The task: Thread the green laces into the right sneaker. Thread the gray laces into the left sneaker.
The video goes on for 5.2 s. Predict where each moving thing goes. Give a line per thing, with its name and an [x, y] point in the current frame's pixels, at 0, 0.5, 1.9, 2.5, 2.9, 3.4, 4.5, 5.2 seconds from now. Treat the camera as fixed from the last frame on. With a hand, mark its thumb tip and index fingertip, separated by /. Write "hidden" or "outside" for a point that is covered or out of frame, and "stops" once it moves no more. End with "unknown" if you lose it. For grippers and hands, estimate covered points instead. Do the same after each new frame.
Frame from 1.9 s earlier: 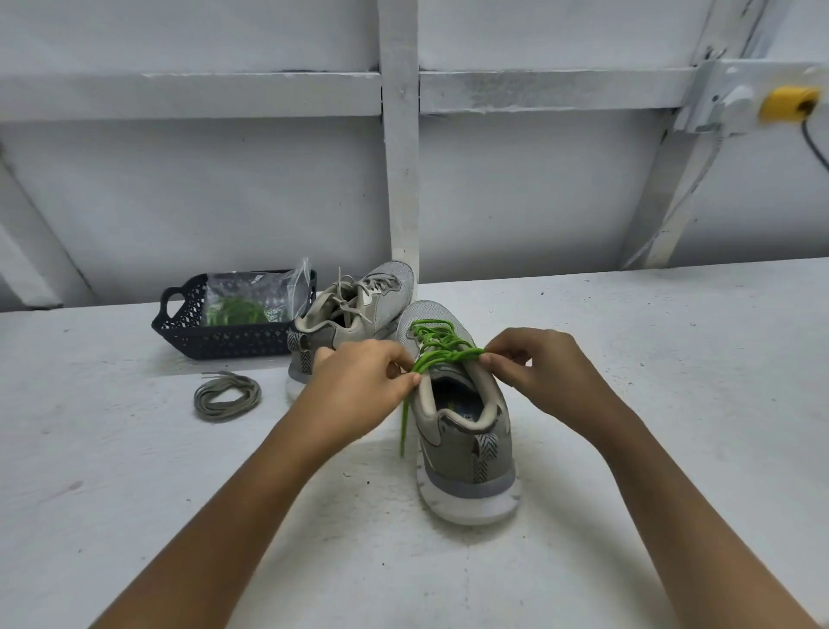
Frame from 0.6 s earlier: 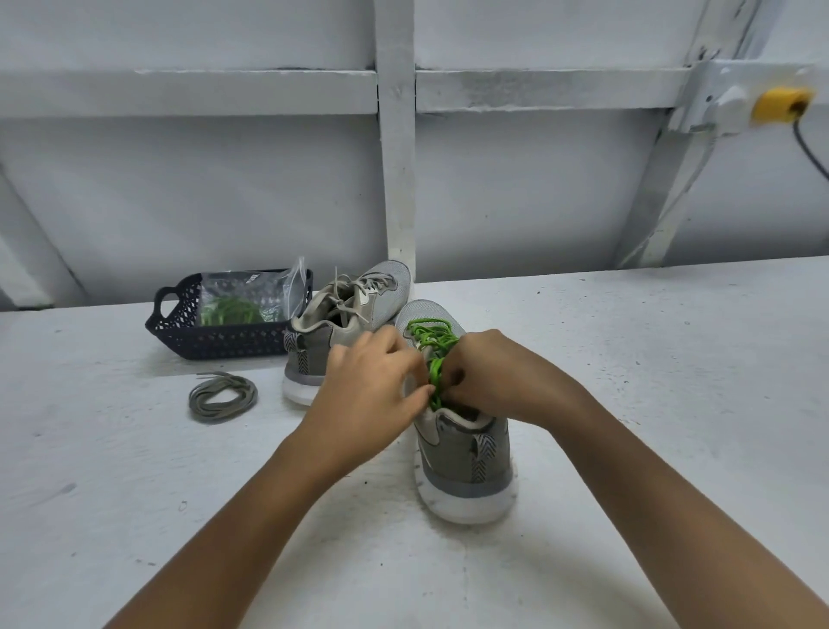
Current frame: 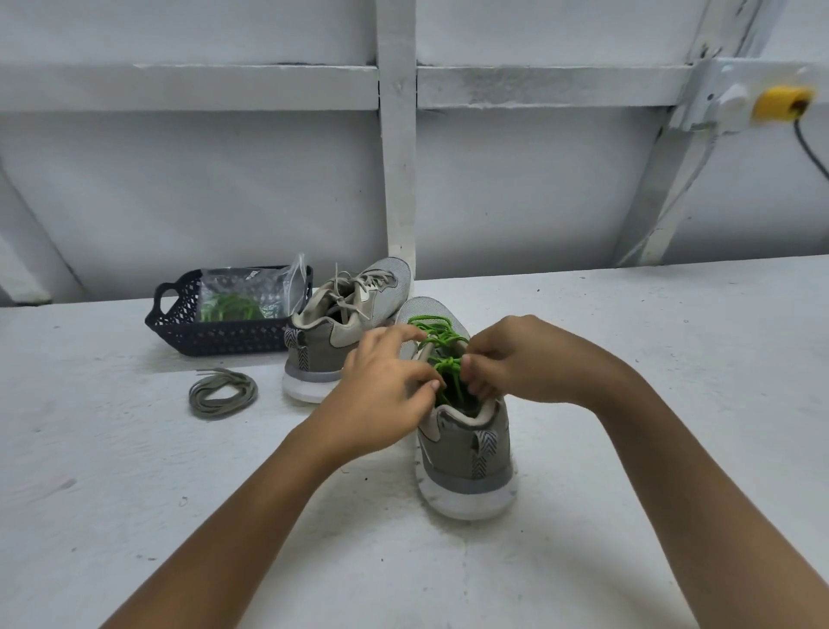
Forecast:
gray sneaker with green laces: [456, 414] [456, 414] [450, 411] [456, 369] [428, 328] [422, 335] [371, 330] [371, 330]
gray sneaker with gray laces: [342, 322] [342, 322] [349, 324] [356, 349] [362, 374] [360, 391] stops
green shoelace: [444, 351] [434, 341] [438, 353] [455, 314] [428, 286] [426, 292] [409, 293] [409, 293]
gray shoelace: [356, 287] [356, 287] [356, 287] [353, 308] [354, 330] [348, 343] [342, 343] [353, 329]
left hand: [436, 377]/[444, 382] [413, 352]/[429, 361] [349, 349]/[316, 302] [370, 370]/[347, 352] [386, 399]/[362, 377] [395, 418]/[366, 394] [237, 306]/[254, 315] [349, 348]/[344, 344]
right hand: [463, 356]/[466, 383] [436, 380]/[464, 399] [459, 424]/[453, 405] [450, 395]/[486, 366] [425, 347]/[454, 321] [418, 353]/[437, 305] [478, 290]/[470, 321] [381, 341]/[368, 333]

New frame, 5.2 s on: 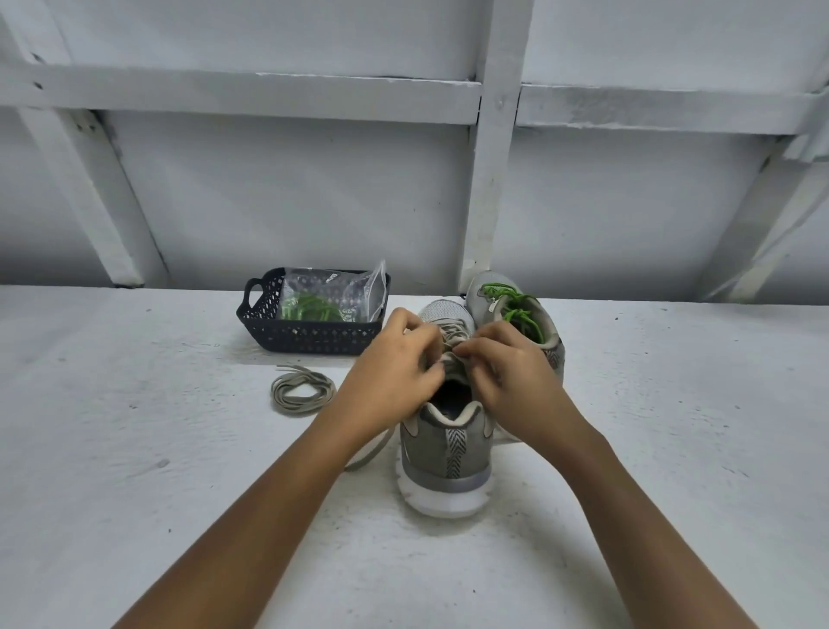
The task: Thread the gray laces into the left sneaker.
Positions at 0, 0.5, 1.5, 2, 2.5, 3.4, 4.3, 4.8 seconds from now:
gray sneaker with gray laces: [444, 412] [444, 412] [444, 412] [444, 412] [445, 411] [442, 444] stops
gray shoelace: [449, 342] [446, 342] [437, 347] [440, 349] [445, 344] [445, 369] stops
left hand: [440, 361]/[436, 357] [435, 360]/[443, 356] [376, 315]/[384, 342] [407, 393]/[394, 401] [431, 380]/[435, 349] [420, 402]/[429, 371] [415, 397]/[421, 366] [414, 398]/[425, 367]
right hand: [473, 357]/[458, 347] [458, 360]/[439, 364] [518, 303]/[523, 310] [519, 399]/[523, 443] [465, 349]/[466, 347] [480, 338]/[482, 354] [486, 336]/[487, 358] [474, 364]/[483, 381]

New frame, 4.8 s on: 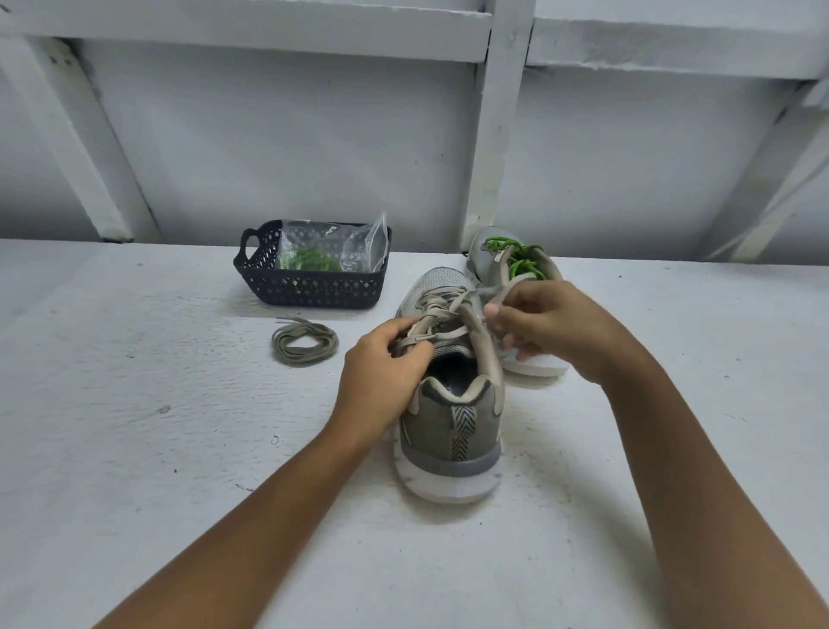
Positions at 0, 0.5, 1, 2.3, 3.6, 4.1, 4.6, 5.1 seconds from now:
gray shoelace: [447, 310] [453, 307] [449, 303] [427, 310] [435, 313] [433, 309] [444, 305] [446, 308]
left hand: [421, 343]/[431, 313] [420, 344]/[428, 314] [431, 307]/[438, 314] [387, 274]/[394, 281] [387, 275]/[398, 297] [353, 270]/[362, 300] [415, 311]/[420, 302] [446, 360]/[435, 331]
right hand: [483, 308]/[491, 325] [482, 310]/[484, 324] [495, 310]/[502, 351] [477, 323]/[476, 326] [478, 323]/[478, 326] [479, 323]/[477, 325] [479, 313]/[463, 285] [470, 343]/[474, 373]

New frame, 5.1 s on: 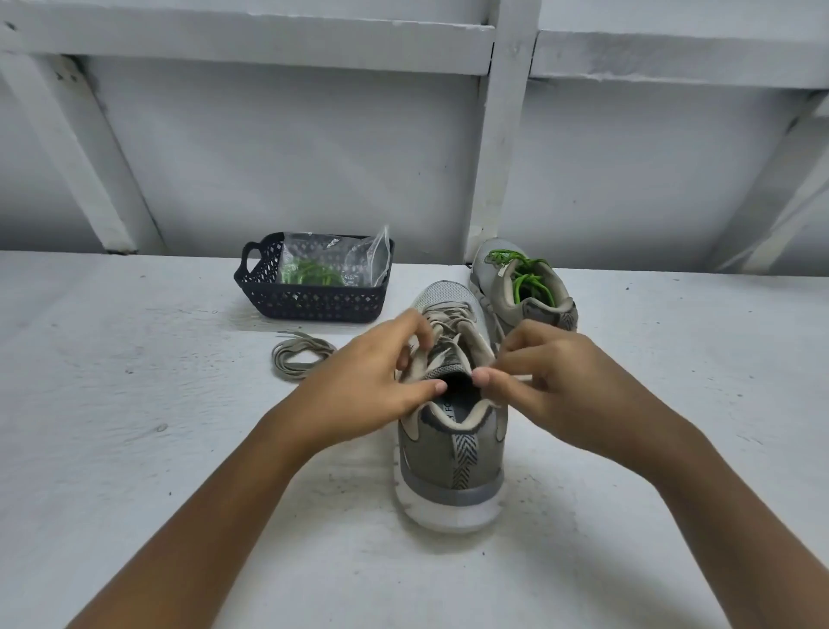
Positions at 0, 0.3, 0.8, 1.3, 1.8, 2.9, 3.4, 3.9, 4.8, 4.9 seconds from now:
gray shoelace: [447, 328] [451, 329] [455, 328] [455, 326] [460, 324] [468, 320] [471, 317] [471, 316] [448, 320] [445, 318]
left hand: [446, 381]/[435, 352] [442, 383]/[425, 329] [443, 391]/[431, 332] [431, 380]/[434, 334] [430, 382]/[432, 339] [433, 383]/[434, 337] [433, 383]/[437, 335] [437, 380]/[435, 335] [419, 297]/[425, 308] [421, 288]/[427, 295]
right hand: [471, 367]/[475, 395] [477, 314]/[474, 330] [477, 290]/[478, 310] [484, 293]/[480, 310] [516, 278]/[505, 305] [478, 302]/[475, 332] [474, 314]/[471, 328] [544, 263]/[496, 308] [462, 319]/[469, 330] [464, 319]/[473, 333]

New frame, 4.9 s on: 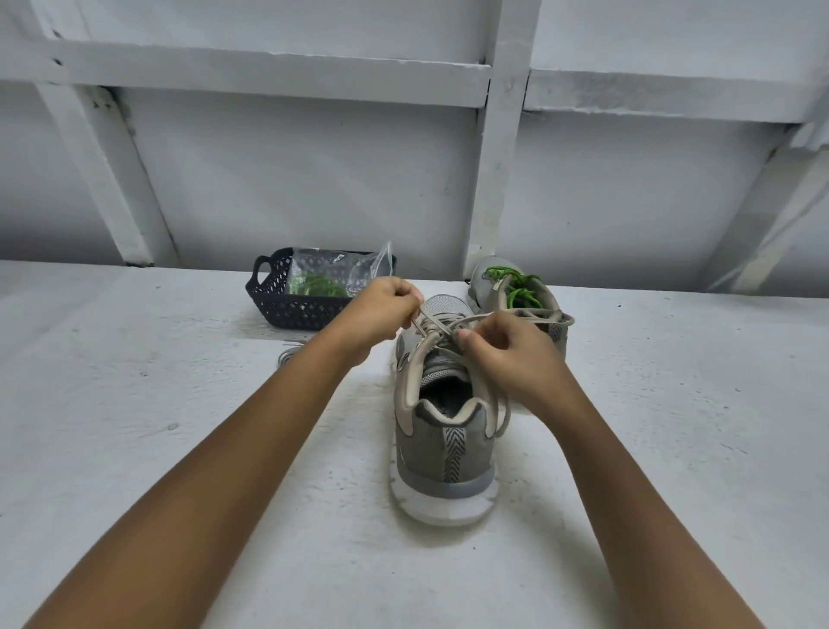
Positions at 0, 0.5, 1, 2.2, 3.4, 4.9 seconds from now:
left hand: [420, 299]/[425, 305] [426, 331]/[428, 333] [416, 317]/[411, 302] [382, 302]/[385, 309] [402, 316]/[410, 325] [429, 375]/[427, 332]

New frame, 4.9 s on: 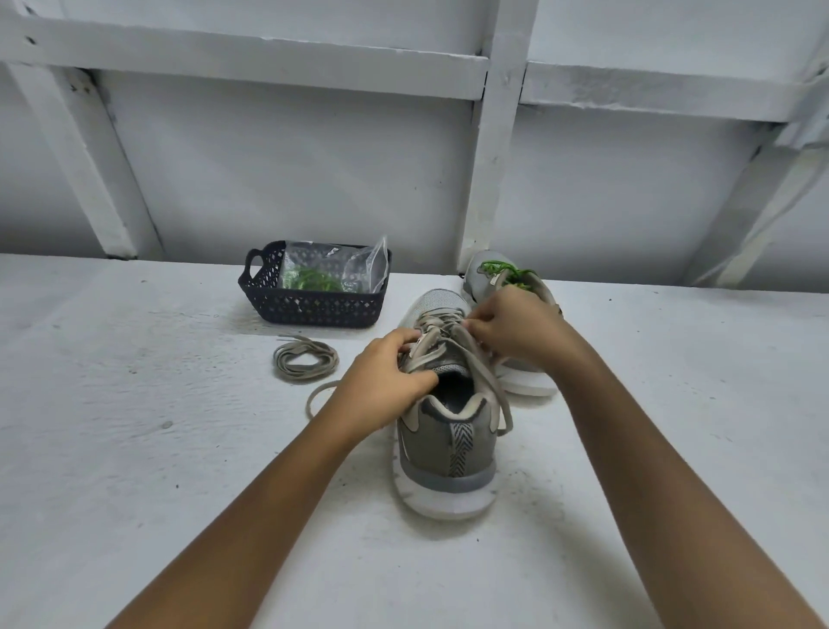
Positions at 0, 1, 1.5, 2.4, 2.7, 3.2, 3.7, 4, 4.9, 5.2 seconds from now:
gray shoelace: [447, 331] [451, 329] [453, 332] [454, 324] stops
left hand: [431, 371]/[427, 328] [431, 370]/[427, 326] [428, 373]/[424, 332] [431, 371]/[429, 332] [427, 373]/[424, 332] [425, 373]/[425, 330] [433, 369]/[427, 331] [425, 372]/[424, 332] [433, 369]/[424, 334] [423, 327]/[431, 329]
right hand: [464, 319]/[471, 343] [477, 300]/[473, 320] [490, 299]/[481, 318] [488, 302]/[481, 320] [520, 285]/[512, 293] [517, 289]/[509, 301] [512, 293]/[504, 310] [470, 316]/[466, 333] [522, 281]/[512, 305] [530, 308]/[493, 312]

